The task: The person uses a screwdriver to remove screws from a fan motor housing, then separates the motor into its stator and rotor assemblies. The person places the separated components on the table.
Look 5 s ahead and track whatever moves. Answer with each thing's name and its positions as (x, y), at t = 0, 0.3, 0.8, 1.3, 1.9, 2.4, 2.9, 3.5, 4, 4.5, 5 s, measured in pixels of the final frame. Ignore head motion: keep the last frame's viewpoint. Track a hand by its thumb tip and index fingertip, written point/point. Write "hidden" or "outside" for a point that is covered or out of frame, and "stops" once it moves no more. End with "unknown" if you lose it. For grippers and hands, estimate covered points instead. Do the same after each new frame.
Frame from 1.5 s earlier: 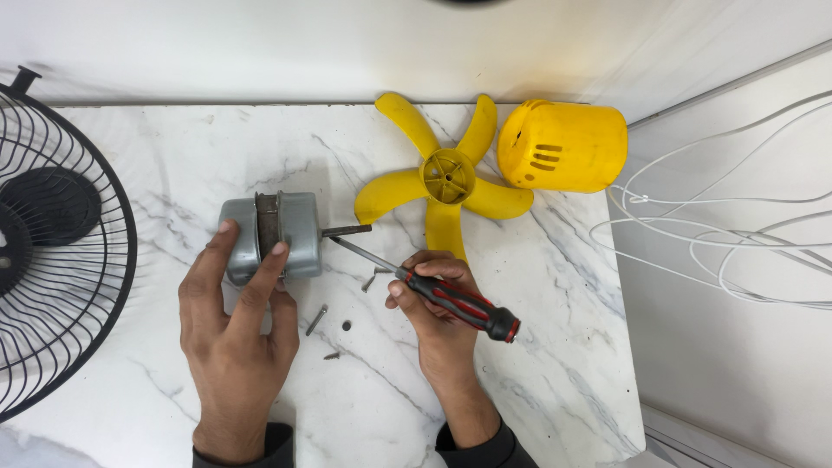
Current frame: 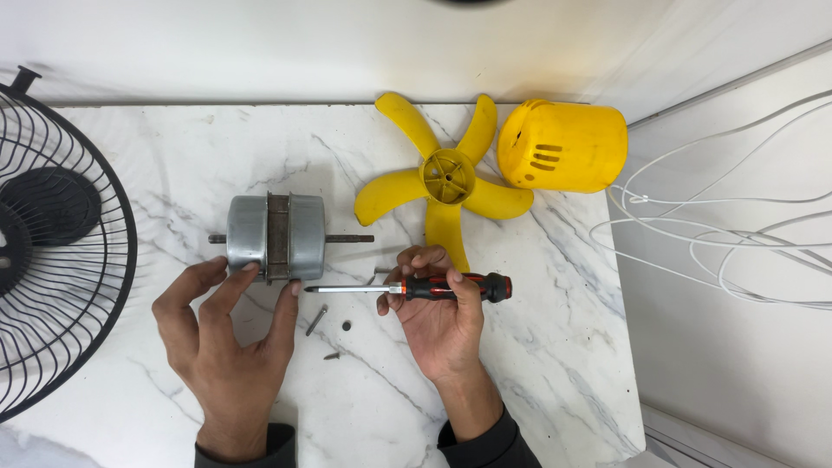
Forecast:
red and black screwdriver: (419, 287) (419, 290) (413, 278) (410, 278) (409, 266) (404, 266) (405, 274) (403, 273) (404, 272) (402, 277) (399, 282)
left hand: (294, 289)/(248, 270) (290, 291)/(250, 273) (290, 289)/(251, 274) (290, 290)/(257, 278) (288, 292)/(255, 276) (285, 292)/(253, 276) (287, 292)/(253, 276) (287, 293)/(253, 277) (281, 293)/(252, 277) (278, 292)/(248, 276) (320, 305)/(230, 255)
right hand: (455, 272)/(421, 272) (443, 273)/(426, 250) (436, 265)/(437, 231) (443, 263)/(432, 229) (492, 258)/(431, 235) (498, 259)/(452, 223) (513, 259)/(454, 236) (512, 256)/(457, 241) (517, 256)/(468, 220) (519, 260)/(457, 241) (509, 259)/(452, 239)

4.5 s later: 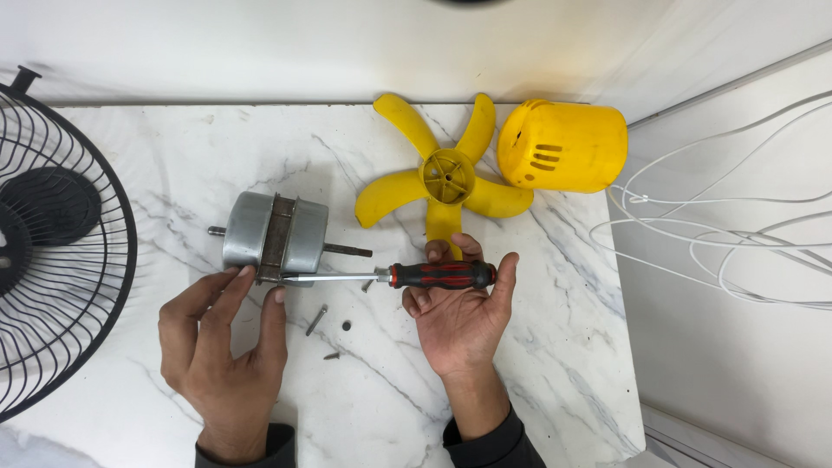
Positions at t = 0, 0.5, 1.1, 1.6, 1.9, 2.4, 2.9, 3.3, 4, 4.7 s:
silver metal fan motor: (276, 237) (277, 237) (257, 239) (248, 241) (255, 240) (266, 237) (268, 239) stops
red and black screwdriver: (402, 276) (399, 281) (388, 279) (391, 274) (396, 271) (409, 263) (409, 254) (414, 253) (414, 247) (413, 256)
left hand: (277, 292)/(247, 276) (320, 304)/(229, 254) (313, 273)/(223, 230) (301, 286)/(215, 245) (251, 297)/(231, 251) (265, 286)/(247, 274) (262, 284)/(247, 273) (266, 286)/(249, 272) (265, 284)/(254, 273) (259, 284)/(238, 274)
right hand: (519, 259)/(457, 240) (509, 258)/(452, 238) (498, 260)/(442, 247) (500, 252)/(443, 233) (463, 266)/(456, 228) (472, 266)/(463, 242) (468, 261)/(460, 231) (474, 261)/(457, 236) (480, 265)/(459, 228) (476, 268)/(465, 232)

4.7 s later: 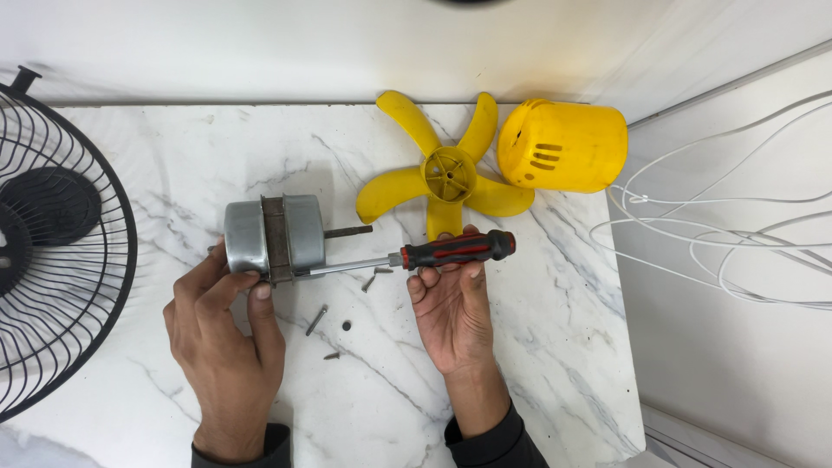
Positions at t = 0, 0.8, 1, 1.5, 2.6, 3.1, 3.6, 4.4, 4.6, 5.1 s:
right hand: (476, 268)/(465, 232) (478, 270)/(464, 235) (479, 268)/(467, 227) (482, 264)/(444, 229) (480, 269)/(448, 228) (484, 270)/(468, 229) (484, 268)/(464, 232) (499, 261)/(465, 223) (498, 267)/(472, 229) (494, 257)/(465, 230)

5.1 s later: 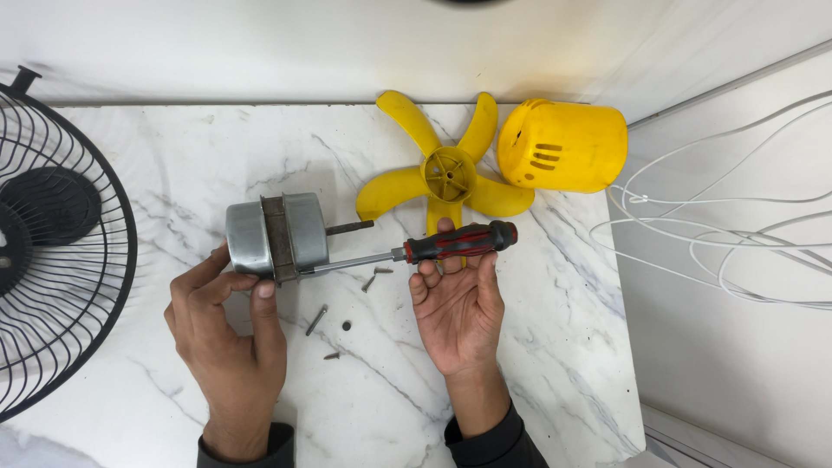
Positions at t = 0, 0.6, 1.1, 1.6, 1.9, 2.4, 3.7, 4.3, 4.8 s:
right hand: (494, 257)/(465, 230) (490, 261)/(473, 226) (487, 263)/(472, 227) (483, 259)/(462, 227) (486, 266)/(473, 227) (484, 263)/(467, 229) (479, 270)/(466, 236) stops

